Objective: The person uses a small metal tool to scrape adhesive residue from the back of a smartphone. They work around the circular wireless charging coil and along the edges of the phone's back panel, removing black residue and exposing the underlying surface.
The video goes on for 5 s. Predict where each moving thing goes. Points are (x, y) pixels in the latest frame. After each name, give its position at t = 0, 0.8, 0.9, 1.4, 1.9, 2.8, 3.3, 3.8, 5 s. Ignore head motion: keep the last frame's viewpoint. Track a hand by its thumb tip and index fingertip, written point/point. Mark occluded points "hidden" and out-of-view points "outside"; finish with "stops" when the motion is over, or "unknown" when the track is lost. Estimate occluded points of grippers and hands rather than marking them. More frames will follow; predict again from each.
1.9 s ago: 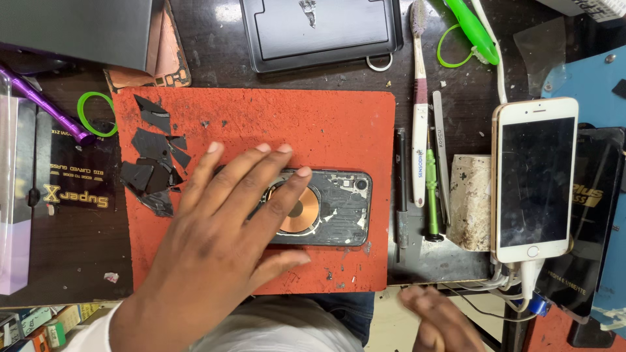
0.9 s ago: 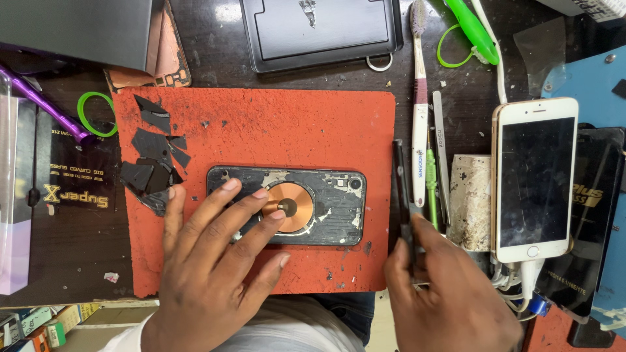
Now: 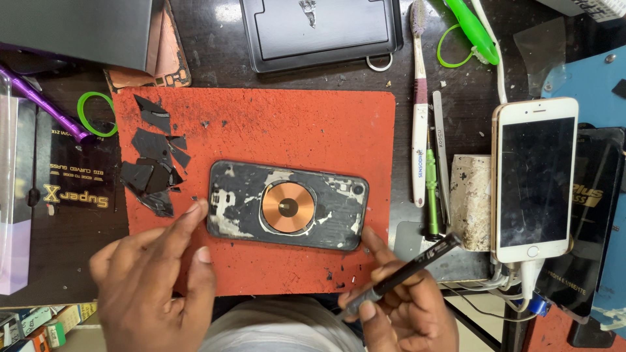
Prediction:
black-handled scraper blade: (396, 279) (361, 283) (359, 285) (357, 285) (354, 281) (351, 279) (350, 276) (349, 273) (348, 269)
left hand: (206, 254)/(193, 207) (320, 293)/(301, 208) (321, 291)/(302, 207) (319, 288)/(303, 210) stops
right hand: (371, 300)/(382, 278) (341, 274)/(355, 260) (338, 268)/(352, 256) (340, 270)/(350, 261) (336, 262)/(350, 260) (335, 258)/(352, 260) (333, 255)/(347, 257) (331, 254)/(348, 256) (326, 244)/(346, 248)

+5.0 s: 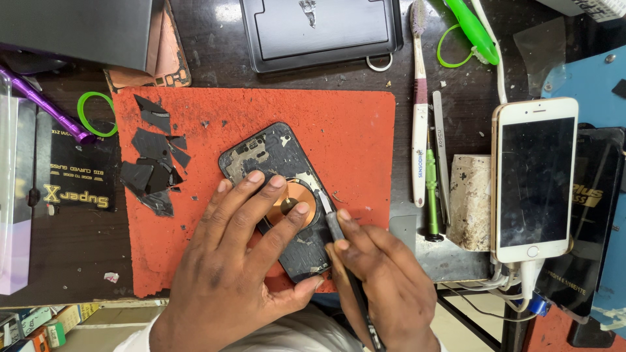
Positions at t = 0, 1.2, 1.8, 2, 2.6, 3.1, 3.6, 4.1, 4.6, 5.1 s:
black-handled scraper blade: (350, 268) (345, 256) (342, 244) (338, 235) (330, 214) (339, 239) (336, 233) (414, 303) (412, 177) (400, 190)
left hand: (320, 284)/(307, 208) (321, 285)/(305, 208) (319, 283)/(306, 208) (320, 282)/(303, 209) (320, 281)/(303, 210) (319, 283)/(304, 207) (320, 282)/(303, 209) (312, 280)/(297, 201) (318, 281)/(292, 188) (317, 280)/(290, 187)
right hand: (328, 243)/(348, 247) (325, 234)/(340, 233) (319, 225)/(335, 215) (315, 218)/(328, 210) (308, 203)/(318, 185) (319, 222)/(329, 209) (311, 211)/(325, 203) (383, 265)/(383, 254) (347, 204)/(364, 175) (337, 183)/(354, 164)

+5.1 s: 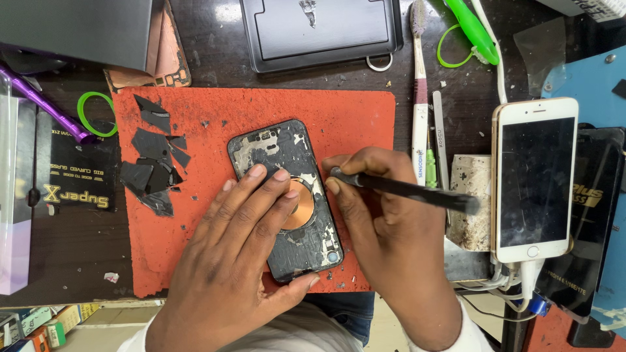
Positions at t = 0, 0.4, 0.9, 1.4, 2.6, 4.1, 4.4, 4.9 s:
black-handled scraper blade: (399, 189) (385, 186) (384, 196) (381, 202) (395, 275) (410, 310) (408, 303) (427, 303)
right hand: (336, 182)/(353, 164) (327, 185)/(339, 166) (331, 194)/(338, 176) (330, 196)/(339, 178) (341, 243)/(355, 230) (351, 270)/(372, 264) (349, 266)/(370, 260) (355, 273)/(373, 267)

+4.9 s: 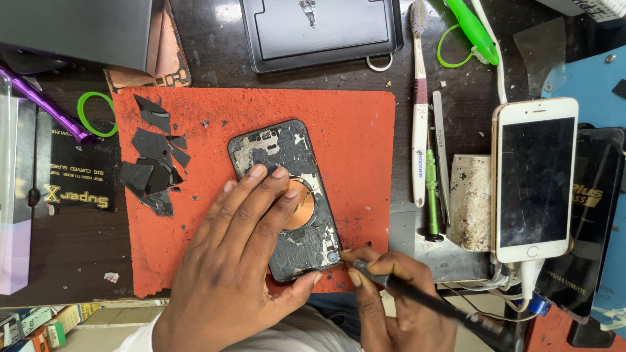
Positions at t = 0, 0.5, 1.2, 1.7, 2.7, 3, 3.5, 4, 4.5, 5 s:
black-handled scraper blade: (428, 302) (428, 303) (435, 327) (426, 335) (347, 288) (346, 270) (346, 260) (348, 258) (348, 257) (346, 264)
left hand: (316, 277)/(290, 187) (316, 277)/(288, 188) (325, 288)/(312, 202) (334, 330)/(351, 323) (314, 278)/(270, 163) (314, 274)/(262, 161) stops
right hand: (356, 272)/(374, 267) (355, 268)/(375, 264) (400, 308)/(417, 302) (447, 347)/(438, 336) (335, 271)/(342, 242) (330, 256)/(346, 241) (331, 245)/(343, 230) (332, 245)/(343, 226) (329, 244)/(341, 224) (328, 239)/(341, 226)

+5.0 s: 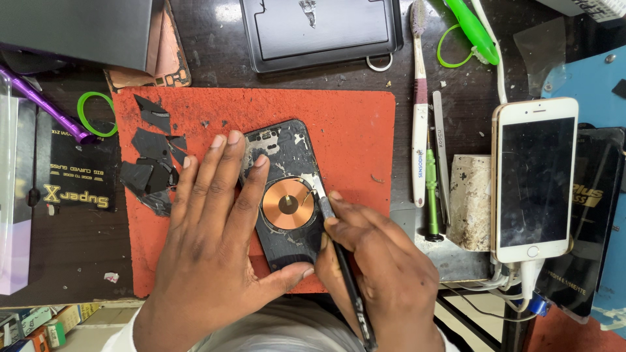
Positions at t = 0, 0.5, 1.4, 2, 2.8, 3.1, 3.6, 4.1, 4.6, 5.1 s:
black-handled scraper blade: (343, 262) (345, 256) (337, 249) (334, 238) (334, 245) (332, 245) (328, 236) (342, 231) (346, 254) (351, 257)
right hand: (326, 238)/(338, 224) (325, 236)/(337, 221) (319, 234)/(334, 223) (319, 226)/(331, 212) (313, 224)/(326, 203) (312, 224)/(325, 206) (307, 217)/(322, 196) (318, 215)/(334, 198) (324, 238)/(337, 220) (325, 232)/(337, 214)

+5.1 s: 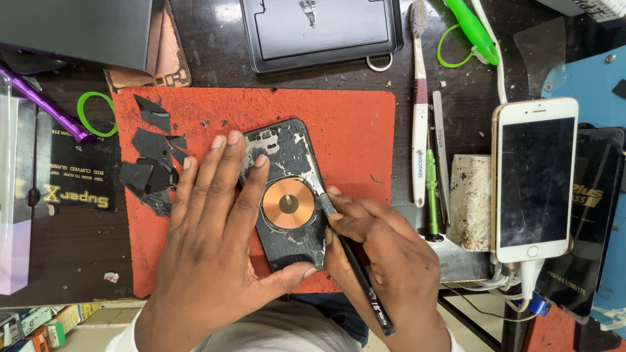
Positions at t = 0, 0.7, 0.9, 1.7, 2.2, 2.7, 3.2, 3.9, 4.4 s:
black-handled scraper blade: (352, 256) (351, 249) (345, 249) (345, 231) (341, 231) (355, 245) (352, 250) (349, 250) (387, 248)
right hand: (326, 231)/(338, 214) (328, 230)/(339, 218) (328, 224)/(339, 213) (324, 215)/(341, 205) (319, 207)/(333, 200) (324, 218)/(339, 212) (319, 218)/(338, 213) (317, 212)/(335, 214) (344, 209)/(356, 200)

